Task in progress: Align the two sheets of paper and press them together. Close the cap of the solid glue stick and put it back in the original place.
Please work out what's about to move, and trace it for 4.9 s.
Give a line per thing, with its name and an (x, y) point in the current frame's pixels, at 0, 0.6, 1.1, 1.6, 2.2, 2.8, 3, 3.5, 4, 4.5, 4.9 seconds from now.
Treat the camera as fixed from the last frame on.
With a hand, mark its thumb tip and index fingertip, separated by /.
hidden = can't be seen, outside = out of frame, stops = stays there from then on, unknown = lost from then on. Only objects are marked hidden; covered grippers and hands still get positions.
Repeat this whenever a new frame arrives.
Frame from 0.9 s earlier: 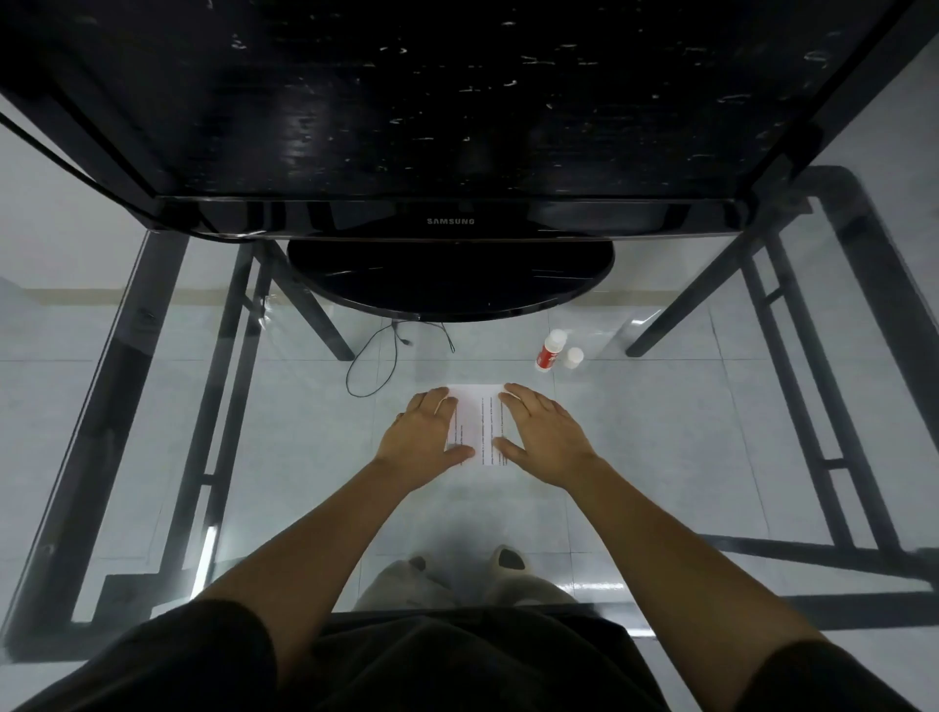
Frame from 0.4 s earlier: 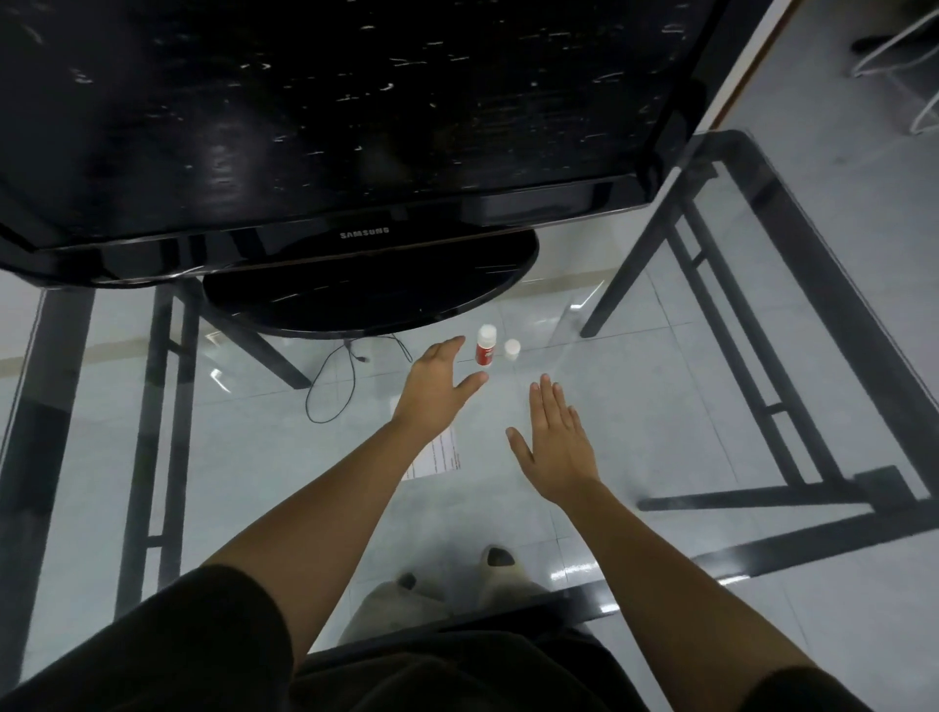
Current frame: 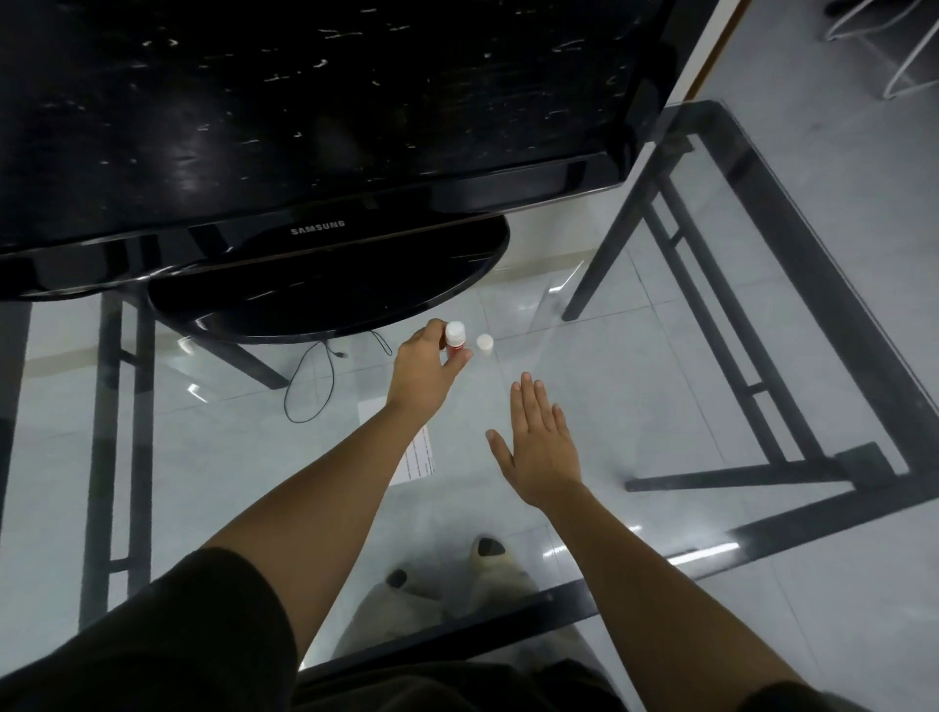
red and white glue stick: (455, 341) (424, 284) (377, 188) (380, 231) (388, 257) (387, 249) (386, 242) (371, 241) (369, 246) (380, 248) (395, 266)
left hand: (469, 349)/(451, 334) (431, 290)/(409, 279) (383, 207)/(363, 212) (390, 287)/(348, 265) (334, 277)/(372, 287) (332, 274)/(388, 303) (322, 267)/(383, 303) (335, 274)/(369, 290) (334, 286)/(357, 294) (356, 297)/(379, 305) (396, 316)/(368, 284)
right hand: (489, 430)/(517, 382) (495, 298)/(496, 284) (382, 143)/(370, 164) (384, 166)/(383, 217) (403, 195)/(396, 240) (391, 192)/(382, 222) (367, 216)/(364, 250) (354, 215)/(352, 254) (355, 221)/(367, 274) (375, 222)/(380, 267) (382, 238)/(384, 278)

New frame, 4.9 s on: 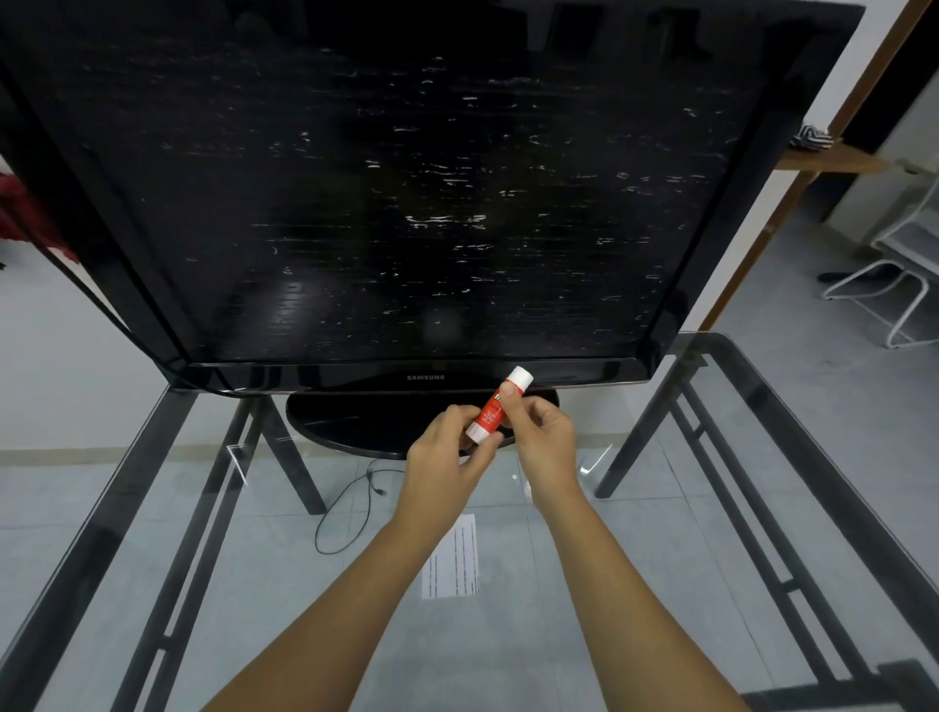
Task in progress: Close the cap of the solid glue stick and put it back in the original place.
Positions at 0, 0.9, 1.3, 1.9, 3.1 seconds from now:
red and white glue stick: (499, 405) (465, 431) (478, 427) (478, 428) (494, 500)
white glue stick cap: hidden hidden (518, 402) (504, 401) (499, 490)
left hand: (496, 436)/(481, 413) (463, 461)/(447, 446) (476, 457)/(461, 442) (476, 458)/(458, 442) (410, 526)/(396, 495)
right hand: (502, 387)/(490, 412) (531, 487)/(523, 471) (521, 408)/(518, 388) (506, 408)/(501, 387) (491, 501)/(493, 495)

